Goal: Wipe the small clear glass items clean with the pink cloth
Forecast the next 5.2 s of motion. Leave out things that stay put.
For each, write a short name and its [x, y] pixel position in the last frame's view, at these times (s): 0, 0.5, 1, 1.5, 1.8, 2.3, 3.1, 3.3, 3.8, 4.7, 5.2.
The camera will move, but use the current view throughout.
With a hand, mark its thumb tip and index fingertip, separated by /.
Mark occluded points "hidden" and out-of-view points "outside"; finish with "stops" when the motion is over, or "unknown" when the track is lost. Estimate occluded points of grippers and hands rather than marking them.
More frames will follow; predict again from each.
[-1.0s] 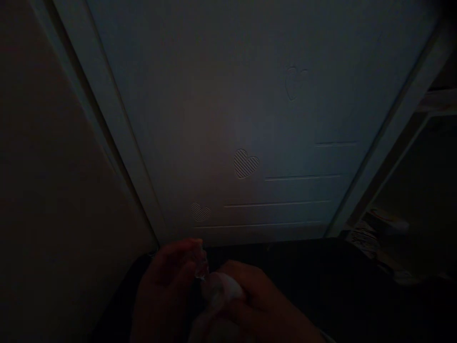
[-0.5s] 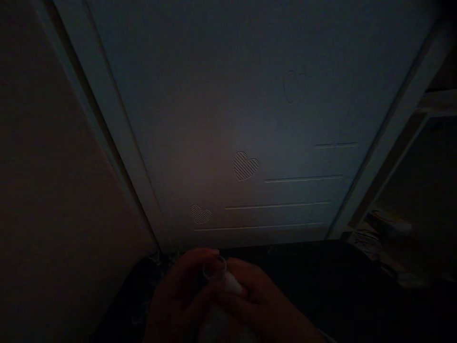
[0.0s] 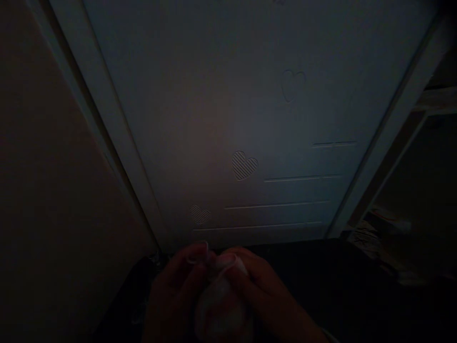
small clear stemmed glass: [208, 259] [221, 259] [218, 271] [227, 267] [227, 267] [230, 268] [236, 265] [235, 265] [233, 262] [228, 267] [223, 263]
pink and white cloth: [223, 303] [232, 274] [234, 293] [237, 291] [243, 285] [247, 288] [245, 281] [243, 280] [241, 280] [235, 287] [234, 284]
left hand: [205, 259]/[206, 253] [215, 264]/[222, 248] [217, 276]/[218, 273] [216, 276]/[216, 257] [224, 276]/[223, 258] [229, 280]/[228, 264] [226, 281]/[230, 265] [229, 284]/[233, 269] [223, 273]/[224, 258] [218, 266]/[221, 256] [213, 262]/[215, 251]
right hand: [225, 263]/[207, 269] [245, 244]/[221, 243] [230, 267]/[223, 250] [232, 266]/[227, 264] [230, 263]/[235, 266] [250, 239]/[239, 260] [250, 237]/[235, 242] [245, 237]/[244, 238] [244, 245]/[229, 251] [244, 261]/[236, 263] [234, 269]/[230, 264]

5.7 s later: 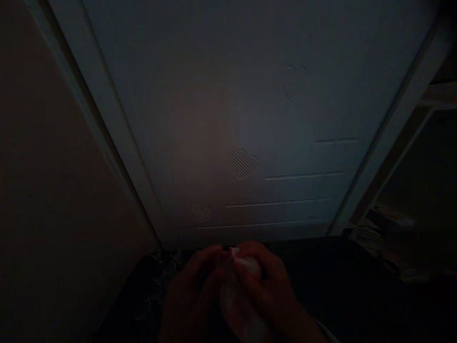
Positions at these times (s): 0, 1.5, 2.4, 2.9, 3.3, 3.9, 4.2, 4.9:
small clear stemmed glass: [226, 260] [229, 266] [230, 267] [229, 267] [230, 268] stops
pink and white cloth: [241, 294] [250, 297] [251, 298] [250, 299] [250, 300] [250, 301] [250, 303] [250, 305]
left hand: [221, 263]/[225, 252] [222, 272]/[223, 266] [225, 269]/[226, 260] [227, 274]/[229, 259] [227, 276]/[229, 260] [227, 276]/[229, 260] [226, 277]/[227, 260] [230, 278]/[229, 261]
right hand: [234, 263]/[232, 264] [236, 277]/[238, 265] [234, 273]/[235, 266] [233, 273]/[236, 266] [233, 269]/[238, 266] [231, 272]/[240, 262] [231, 278]/[236, 268] [237, 287]/[238, 273]

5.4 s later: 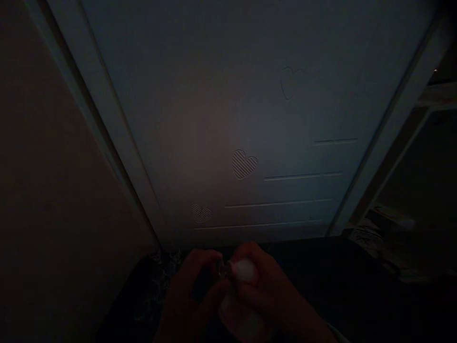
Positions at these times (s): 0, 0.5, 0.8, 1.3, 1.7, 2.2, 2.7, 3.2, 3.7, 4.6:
pink and white cloth: [243, 302] [243, 303] [244, 302] [240, 291] [243, 293] [240, 290] [246, 293] [243, 296] [243, 289] [242, 285]
left hand: [222, 276]/[222, 263] [221, 268]/[222, 263] [225, 274]/[224, 268] [227, 271]/[223, 266] [228, 279]/[223, 267] [222, 273]/[218, 261] [215, 277]/[211, 260] [225, 278]/[227, 270] [223, 281]/[225, 261] [223, 261]/[230, 263]
right hand: [234, 283]/[230, 271] [235, 267]/[225, 269] [236, 265]/[228, 267] [236, 256]/[229, 249] [231, 269]/[232, 250] [237, 256]/[229, 245] [246, 253]/[229, 248] [229, 262]/[228, 254] [243, 244]/[233, 256] [239, 253]/[238, 247]

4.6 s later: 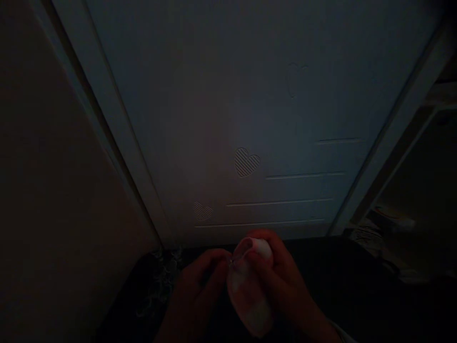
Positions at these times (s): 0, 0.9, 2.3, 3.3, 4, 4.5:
small clear stemmed glass: [233, 263] [232, 262] [230, 256] stops
pink and white cloth: [248, 286] [250, 290] [248, 272] [248, 268] stops
left hand: [227, 260]/[234, 262] [231, 267]/[234, 261] [227, 267]/[226, 254] [229, 265]/[227, 248] [228, 264]/[231, 246] [228, 263]/[231, 247]
right hand: [245, 252]/[243, 245] [239, 255]/[238, 244] [245, 249]/[244, 239] [241, 251]/[244, 235] [240, 251]/[251, 232] [240, 250]/[249, 232]

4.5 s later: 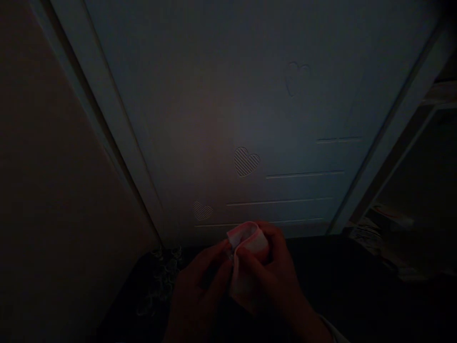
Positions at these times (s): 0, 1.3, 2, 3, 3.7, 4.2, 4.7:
small clear stemmed glass: [231, 252] [233, 253] [231, 254] [225, 262] [232, 275] [231, 271] [235, 268]
pink and white cloth: [247, 264] [249, 269] [250, 281] [250, 279] [263, 297] [262, 299] [254, 299]
left hand: [228, 261]/[231, 245] [227, 266]/[231, 244] [220, 262]/[222, 242] [222, 270]/[222, 252] [221, 282]/[220, 263] [218, 279]/[219, 258] [219, 272]/[219, 255]
right hand: [239, 248]/[249, 231] [244, 248]/[243, 233] [248, 242]/[241, 244] [258, 236]/[244, 244] [249, 279]/[248, 265] [248, 275]/[250, 270] [239, 268]/[238, 265]

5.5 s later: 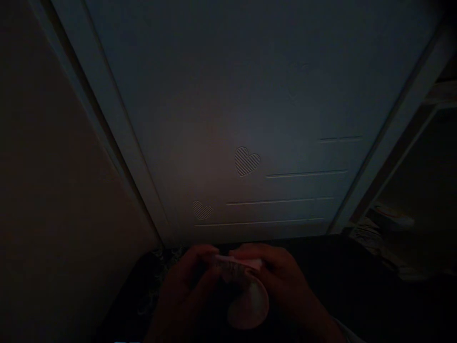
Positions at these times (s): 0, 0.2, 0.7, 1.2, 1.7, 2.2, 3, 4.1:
pink and white cloth: [247, 291] [246, 290] [248, 290] [252, 296] [253, 300] [244, 280] [250, 294] [240, 285]
left hand: [214, 264]/[217, 255] [213, 265]/[216, 254] [221, 263]/[222, 247] [219, 273]/[222, 252] [218, 282]/[224, 266] [212, 257]/[216, 254] [215, 274]/[217, 260] [211, 250]/[200, 281]
right hand: [238, 261]/[227, 261] [239, 265]/[229, 261] [237, 265]/[230, 260] [239, 274]/[231, 266] [239, 274]/[239, 280] [238, 266]/[228, 262] [235, 274]/[229, 266] [231, 272]/[221, 270]

